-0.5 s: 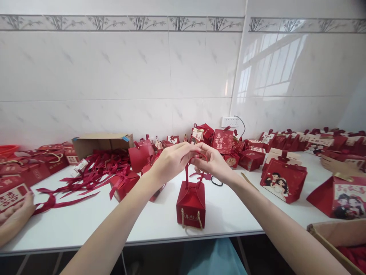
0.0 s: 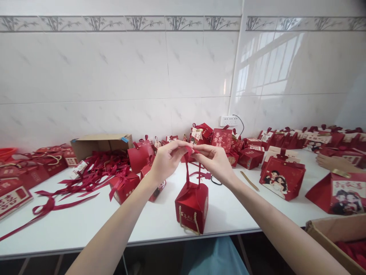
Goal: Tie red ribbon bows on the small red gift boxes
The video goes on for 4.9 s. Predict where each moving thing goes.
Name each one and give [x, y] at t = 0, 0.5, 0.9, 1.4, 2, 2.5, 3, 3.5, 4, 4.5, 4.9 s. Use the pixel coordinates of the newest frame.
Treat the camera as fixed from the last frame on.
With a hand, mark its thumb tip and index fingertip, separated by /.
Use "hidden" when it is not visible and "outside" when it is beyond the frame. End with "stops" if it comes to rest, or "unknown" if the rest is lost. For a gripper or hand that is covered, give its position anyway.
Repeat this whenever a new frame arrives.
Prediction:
red satin ribbon: [191, 157] [192, 153] [174, 181] [175, 170] [174, 177] [178, 171] [188, 191] [194, 196] [198, 186] [197, 188] [192, 189]
left hand: [189, 147]/[195, 149] [173, 148]/[173, 152] [163, 167]/[161, 168] [168, 153]/[167, 155] [168, 160]/[166, 163] [164, 148]/[163, 150] [192, 189]/[197, 180] [180, 214]/[191, 206] [176, 205]/[172, 208] [158, 178]/[153, 195] [152, 157]/[150, 169]
right hand: [194, 152]/[190, 149] [214, 145]/[219, 141] [219, 173]/[222, 175] [179, 172]/[177, 172] [186, 172]/[185, 172] [188, 178]/[183, 180] [191, 175]/[184, 172] [206, 182]/[194, 180] [214, 177]/[215, 188] [219, 156]/[217, 164] [227, 153]/[226, 160]

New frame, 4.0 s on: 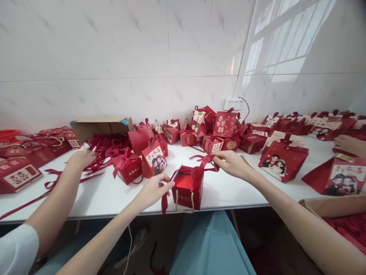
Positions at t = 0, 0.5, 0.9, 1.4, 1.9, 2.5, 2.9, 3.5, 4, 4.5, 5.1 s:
red gift box with gold cord handles: [188, 188] [187, 188] [187, 187] [187, 187] [186, 190] [186, 194] [181, 196] [185, 192] [184, 196] [187, 197] [191, 195]
red satin ribbon: [197, 167] [196, 168] [191, 169] [188, 165] [190, 149] [183, 127] [181, 131] [185, 131] [186, 124] [189, 139] [190, 139]
left hand: [175, 183]/[172, 186] [157, 158]/[153, 174] [151, 138]/[149, 149] [146, 120]/[154, 128] [174, 125]/[173, 119] [187, 127]/[185, 122] [187, 122]/[183, 120] [191, 122]/[185, 125] [190, 118]/[184, 124] [196, 127]/[191, 130] [195, 138]/[191, 139]
right hand: [213, 159]/[213, 169] [220, 138]/[217, 146] [229, 135]/[227, 141] [212, 129]/[211, 129] [196, 114]/[200, 122] [181, 111]/[187, 117] [184, 109]/[188, 117] [185, 106]/[189, 116] [190, 108]/[196, 105] [198, 131]/[197, 135] [190, 141]/[189, 136]

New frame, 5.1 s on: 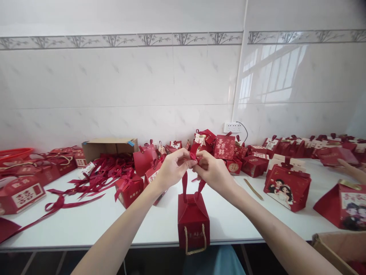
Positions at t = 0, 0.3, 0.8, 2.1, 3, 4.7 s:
red gift box with gold cord handles: [193, 222] [193, 219] [194, 217] [196, 216] [196, 213] [198, 216]
red satin ribbon: [193, 163] [192, 161] [194, 170] [195, 202] [195, 207] [197, 206]
left hand: [197, 162]/[193, 163] [196, 159]/[192, 158] [176, 165]/[170, 170] [184, 202]/[179, 213] [174, 205]/[168, 220] [193, 231]/[183, 192]
right hand: [193, 165]/[192, 160] [195, 155]/[193, 154] [218, 159]/[220, 158] [201, 200]/[209, 207] [213, 204]/[227, 217] [216, 214]/[212, 186]

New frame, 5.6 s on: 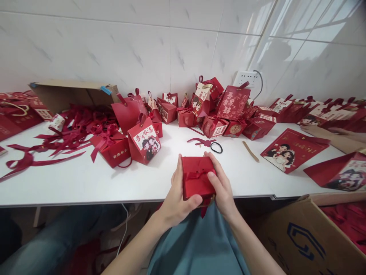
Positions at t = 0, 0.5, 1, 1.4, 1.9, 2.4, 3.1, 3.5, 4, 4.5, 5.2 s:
red gift box with gold cord handles: [198, 178] [217, 192] [208, 184] [217, 134] [185, 108] [182, 110] [183, 111] [183, 111] [182, 113] [185, 110] [185, 110]
red satin ribbon: [198, 174] [220, 201] [222, 202] [229, 144] [185, 107] [180, 103] [180, 101] [180, 100] [180, 102] hidden hidden

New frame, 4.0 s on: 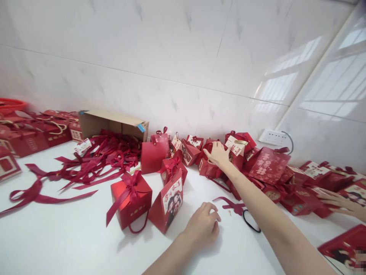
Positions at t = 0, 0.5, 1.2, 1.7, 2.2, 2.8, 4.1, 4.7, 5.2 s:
triangular red gift box with couple picture: [168, 203] [168, 203] [168, 203] [168, 203] [169, 203] [231, 269] outside outside outside
left hand: [213, 225]/[220, 222] [213, 227]/[220, 221] [215, 226]/[220, 221] [221, 228]/[222, 224] [217, 205]/[212, 197] [258, 274]/[249, 234] [252, 237]/[244, 237] [250, 236]/[242, 235] [259, 254]/[249, 243]
right hand: [206, 148]/[212, 143] [188, 150]/[192, 143] [186, 166]/[195, 154] [189, 164]/[194, 162] [176, 188]/[181, 162] [252, 251]/[252, 254] [266, 269]/[257, 263] [267, 269]/[265, 272] [263, 268]/[260, 260]

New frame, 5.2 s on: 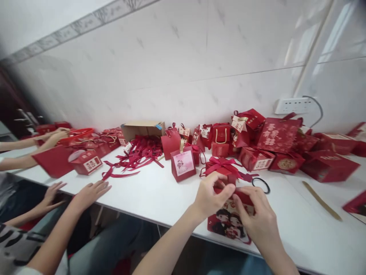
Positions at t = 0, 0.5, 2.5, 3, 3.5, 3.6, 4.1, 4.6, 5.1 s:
triangular red gift box with couple picture: [230, 219] [229, 213] [233, 212] [235, 212] [232, 213] stops
left hand: [232, 186]/[229, 183] [232, 196]/[229, 193] [229, 187]/[227, 189] [229, 187]/[228, 189] [230, 187]/[228, 190] [229, 187]/[228, 191] [227, 184]/[227, 182] [224, 193]/[233, 185] [227, 190]/[231, 184]
right hand: [236, 194]/[236, 191] [237, 201]/[234, 194] [322, 198]/[300, 192] unknown

